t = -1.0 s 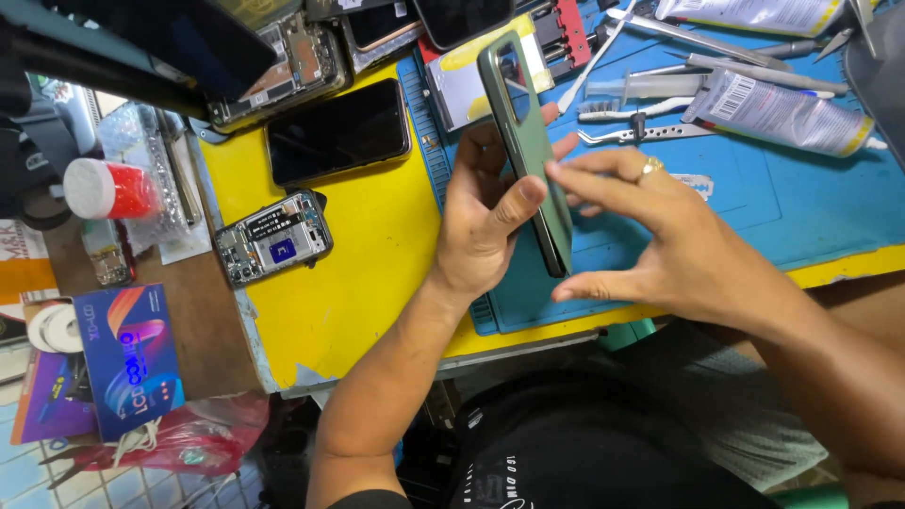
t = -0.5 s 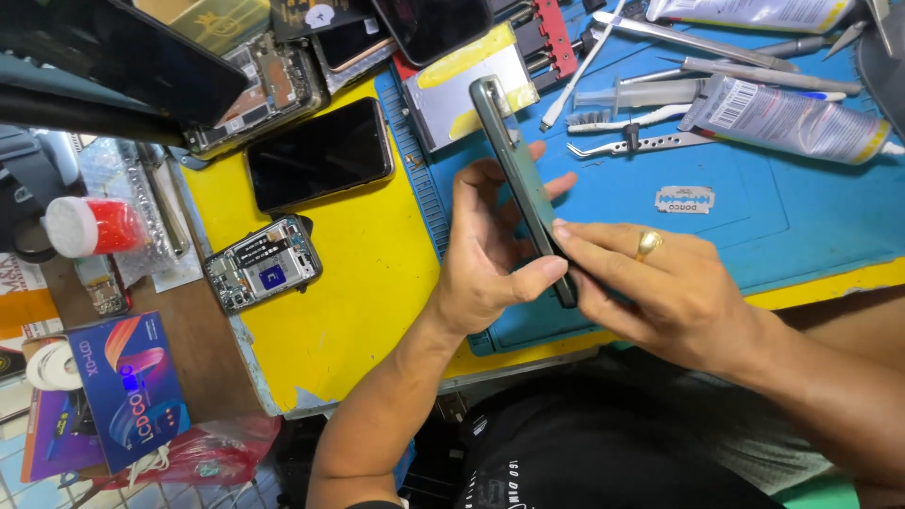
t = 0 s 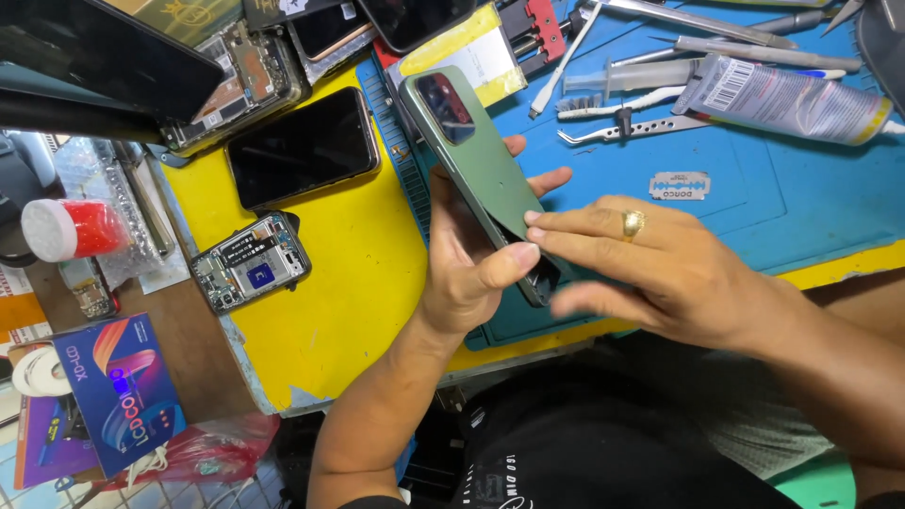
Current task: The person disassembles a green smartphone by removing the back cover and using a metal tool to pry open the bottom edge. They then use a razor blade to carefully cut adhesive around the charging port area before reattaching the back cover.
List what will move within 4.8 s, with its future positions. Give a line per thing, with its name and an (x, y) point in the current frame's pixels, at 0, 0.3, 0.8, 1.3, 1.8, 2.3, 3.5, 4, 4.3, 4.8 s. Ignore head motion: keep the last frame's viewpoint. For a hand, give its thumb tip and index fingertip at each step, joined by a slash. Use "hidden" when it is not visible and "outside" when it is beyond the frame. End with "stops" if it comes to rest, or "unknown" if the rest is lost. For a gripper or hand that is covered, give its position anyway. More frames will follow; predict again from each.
green smartphone: (478, 188) (472, 197) (465, 200) (470, 204) (472, 205) (491, 211) (540, 222) (507, 230) stops
green phone back cover: (488, 177) (479, 173) (473, 173) (476, 173) (486, 181) (502, 182) (558, 186) (540, 213) (520, 196) (549, 178)
left hand: (529, 256)/(484, 145) (517, 253)/(474, 143) (518, 253)/(468, 148) (520, 263)/(476, 147) (527, 269)/(474, 153) (534, 278)/(491, 164) (599, 274)/(516, 245) (573, 288)/(485, 226) (574, 277)/(484, 219) (557, 283)/(465, 221)
right hand: (561, 316)/(539, 234) (573, 264)/(537, 230) (578, 256)/(537, 227) (589, 256)/(548, 233) (567, 256)/(541, 203) (623, 236)/(550, 221) (559, 219)/(613, 252) (559, 288)/(519, 195) (573, 271)/(526, 221) (582, 232)/(563, 220)

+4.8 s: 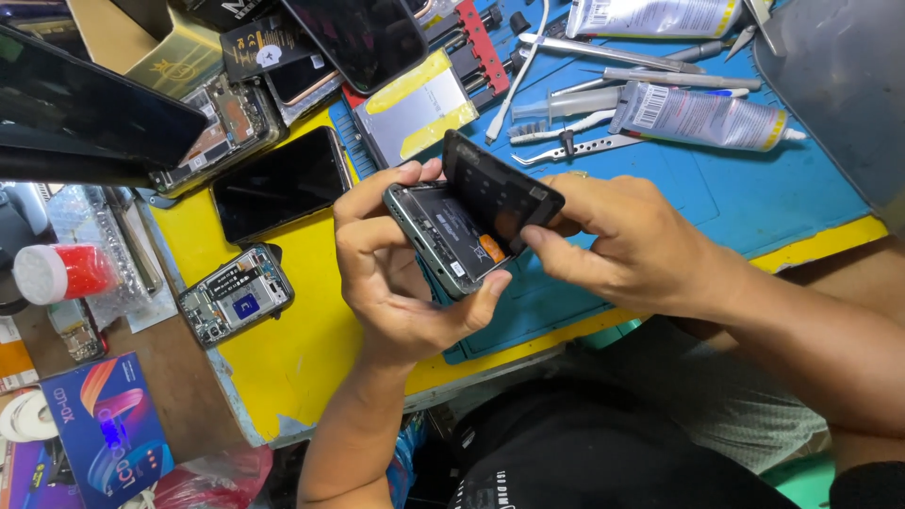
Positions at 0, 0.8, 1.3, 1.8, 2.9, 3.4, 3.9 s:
green smartphone: (450, 235) (458, 254) (460, 255) (460, 251) (471, 265) (461, 254) (433, 228)
green phone back cover: (498, 191) (498, 207) (502, 194) (499, 170) (545, 178) (503, 218) (485, 170)
left hand: (503, 278)/(417, 229) (524, 305)/(439, 211) (520, 285)/(430, 222) (512, 286)/(428, 223) (526, 307)/(445, 230) (533, 267)/(443, 183) (505, 255)/(428, 181)
right hand: (530, 236)/(513, 227) (527, 266)/(506, 239) (541, 252)/(527, 241) (541, 223)/(549, 218) (518, 211)/(516, 199) (542, 274)/(481, 192) (526, 245)/(521, 240)

